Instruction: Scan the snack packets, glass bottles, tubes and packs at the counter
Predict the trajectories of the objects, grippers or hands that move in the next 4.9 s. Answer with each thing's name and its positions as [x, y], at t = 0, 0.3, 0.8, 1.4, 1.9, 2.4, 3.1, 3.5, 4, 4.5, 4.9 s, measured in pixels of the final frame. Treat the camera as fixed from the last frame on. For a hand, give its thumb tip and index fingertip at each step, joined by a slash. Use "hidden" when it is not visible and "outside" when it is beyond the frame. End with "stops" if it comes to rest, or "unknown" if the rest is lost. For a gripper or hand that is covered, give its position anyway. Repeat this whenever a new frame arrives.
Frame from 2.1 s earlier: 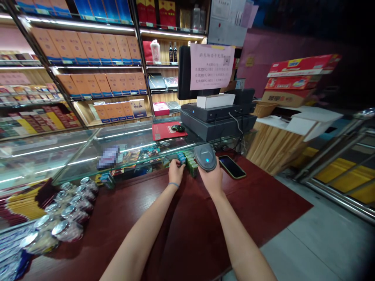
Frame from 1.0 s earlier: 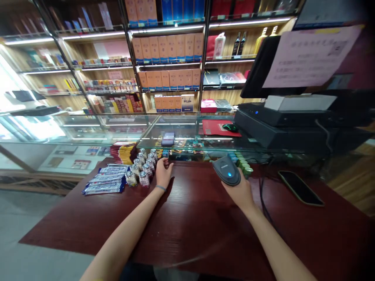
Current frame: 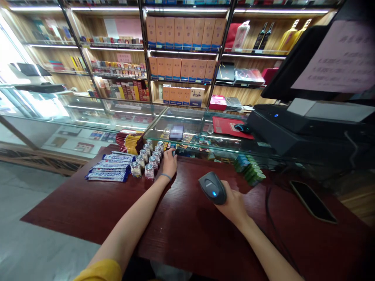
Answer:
gray barcode scanner: [213, 189] [217, 189] [205, 197] [216, 185] [257, 172] [288, 173] [282, 173] [256, 173] [222, 183] [221, 184] [219, 185]
small blue-green gum pack: [174, 154] [178, 158] [186, 165] [187, 164] [216, 168] [239, 167] stops
small blue-green gum pack: [174, 148] [174, 148] [174, 148] [174, 148] [174, 148] [174, 148] [174, 148] [174, 148] [174, 148] [174, 148] [191, 158]
left hand: [175, 156]/[175, 150] [178, 153]/[178, 150] [185, 159]/[187, 156] [188, 161]/[187, 156] [220, 169]/[218, 164] [244, 170]/[243, 164] [242, 174]/[242, 163] [192, 156]/[189, 151] [177, 150]/[173, 142] [176, 150]/[173, 145] [191, 155]/[189, 150]
right hand: [217, 195]/[216, 184] [220, 194]/[220, 183] [214, 204]/[209, 192] [222, 194]/[221, 183] [253, 178]/[261, 173] [276, 176]/[288, 175] [271, 177]/[283, 176] [249, 178]/[259, 175] [224, 188]/[226, 180] [223, 189]/[224, 181] [224, 191]/[225, 180]

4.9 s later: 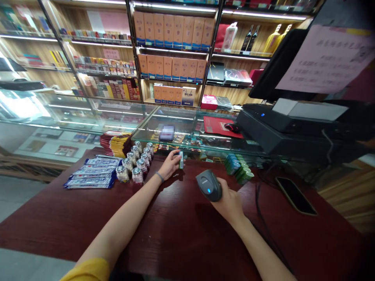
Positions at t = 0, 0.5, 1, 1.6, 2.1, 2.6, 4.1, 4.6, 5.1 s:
gray barcode scanner: [209, 186] [202, 194] [209, 185] [258, 169] [274, 170] [276, 171] [195, 185] [182, 201] [180, 203]
small blue-green gum pack: [181, 160] [185, 165] [187, 166] [225, 170] [239, 171] [239, 172] hidden hidden hidden
small glass bottle of pink candy: [138, 176] [138, 176] [138, 176] [138, 176] [138, 176] [138, 176] [138, 176] [140, 176] [152, 181]
left hand: [181, 156]/[180, 152] [185, 161]/[183, 156] [187, 163]/[182, 158] [225, 173]/[222, 166] [237, 174]/[235, 166] [232, 176]/[233, 167] [141, 179]/[135, 166] [144, 182]/[138, 170] [148, 182]/[148, 166]
right hand: [214, 193]/[215, 180] [210, 202]/[206, 190] [215, 194]/[215, 183] [250, 177]/[261, 173] [264, 175]/[274, 174] [265, 176]/[275, 176] [196, 191]/[194, 181] [188, 207]/[184, 194] [188, 208]/[183, 195]

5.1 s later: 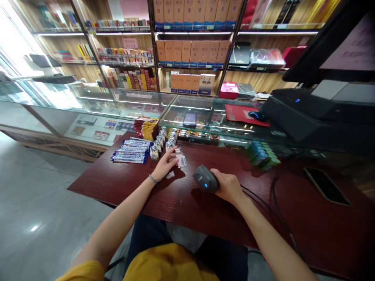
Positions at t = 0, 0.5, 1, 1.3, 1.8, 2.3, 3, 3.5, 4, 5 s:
gray barcode scanner: [206, 180] [206, 182] [230, 166] [263, 158] [294, 160] [293, 160] [275, 159] [234, 165] [223, 169] [224, 169]
small glass bottle of pink candy: [180, 159] [180, 159] [183, 160] [208, 154] [244, 147] stops
small glass bottle of pink candy: [169, 149] [169, 149] [169, 149] [169, 149] [169, 149] [169, 149] [169, 149] [169, 148] [169, 147] [185, 149]
left hand: [178, 160]/[176, 147] [178, 158]/[176, 146] [186, 158]/[182, 147] [211, 148]/[208, 142] [246, 149]/[243, 140] [246, 148]/[245, 142] [226, 148]/[225, 141] [174, 146]/[170, 140] [177, 154]/[172, 141] [182, 147]/[181, 142]
right hand: [213, 184]/[209, 173] [214, 187]/[210, 177] [229, 172]/[233, 163] [253, 162]/[264, 157] [279, 162]/[291, 161] [278, 161]/[291, 161] [263, 162]/[275, 159] [228, 170]/[235, 162] [223, 174]/[225, 165] [225, 175]/[226, 164]

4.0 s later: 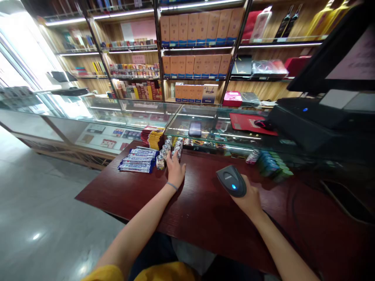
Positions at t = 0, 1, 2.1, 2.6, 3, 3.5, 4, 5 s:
gray barcode scanner: [231, 181] [233, 181] [231, 182] [274, 170] [308, 175] [313, 177] [295, 175] [236, 181]
small glass bottle of pink candy: [175, 156] [191, 159] [193, 163] [220, 164] [249, 161] [256, 160] stops
left hand: [183, 164]/[178, 151] [189, 157]/[187, 151] [191, 160]/[188, 150] [223, 167]/[221, 159] [250, 167]/[252, 159] [255, 165]/[260, 156] [245, 162]/[243, 151] [181, 156]/[179, 147]
right hand: [232, 186]/[234, 176] [235, 187]/[235, 176] [237, 189]/[235, 178] [265, 175]/[277, 169] [290, 175]/[306, 174] [295, 175]/[311, 175] [281, 176]/[298, 175] [237, 184]/[239, 175]

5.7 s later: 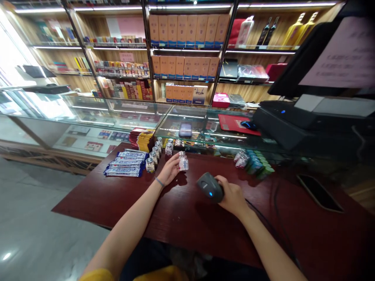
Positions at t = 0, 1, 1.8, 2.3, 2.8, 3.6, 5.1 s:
gray barcode scanner: [210, 188] [214, 184] [281, 170] [291, 171] [287, 172] [230, 174] [201, 202]
small glass bottle of pink candy: [183, 162] [183, 163] [233, 165] [247, 165] [249, 166] [246, 169] [246, 169]
small glass bottle of yellow candy: [150, 165] [150, 165] [150, 165] [150, 165] [150, 165] [153, 162] [168, 171]
left hand: [180, 160]/[182, 153] [184, 163]/[180, 154] [237, 171]/[234, 161] [250, 170]/[248, 159] [251, 173]/[247, 156] [161, 161]/[155, 153] [165, 173]/[166, 160]
right hand: [218, 193]/[214, 178] [221, 191]/[217, 179] [271, 174]/[282, 172] [279, 175]/[292, 173] [275, 175]/[288, 172] [224, 179]/[231, 173] [209, 202]/[202, 192]

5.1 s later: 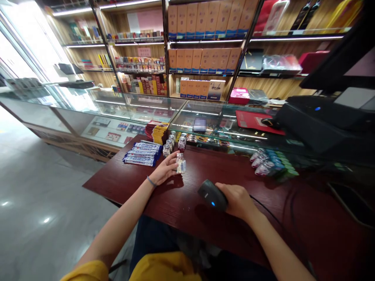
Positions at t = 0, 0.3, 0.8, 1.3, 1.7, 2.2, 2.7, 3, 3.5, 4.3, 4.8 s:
gray barcode scanner: [213, 196] [215, 197] [227, 182] [273, 172] [290, 173] [291, 176] [288, 175] [276, 173] [234, 176] [232, 179] [219, 187]
small glass bottle of yellow candy: [180, 163] [181, 163] [182, 163] [219, 150] [244, 152] [247, 152] stops
small glass bottle of pink candy: [182, 144] [182, 144] [182, 144] [182, 144] [182, 144] [182, 144] [182, 144] [182, 144] [182, 144] [190, 147] [191, 151]
left hand: [178, 164]/[179, 152] [179, 163]/[180, 152] [182, 162]/[180, 151] [224, 153]/[214, 143] [247, 156]/[245, 150] [247, 155]/[247, 149] [245, 157]/[241, 146] [212, 149]/[208, 141] [185, 147]/[180, 136] [187, 145]/[184, 137] [191, 147]/[190, 139]
right hand: [221, 197]/[214, 187] [221, 197]/[217, 187] [234, 188]/[231, 176] [264, 175]/[277, 170] [279, 176]/[294, 174] [277, 176]/[295, 174] [278, 176]/[293, 174] [266, 175]/[279, 171] [235, 180]/[238, 172] [234, 184]/[237, 172] [228, 191]/[223, 182]

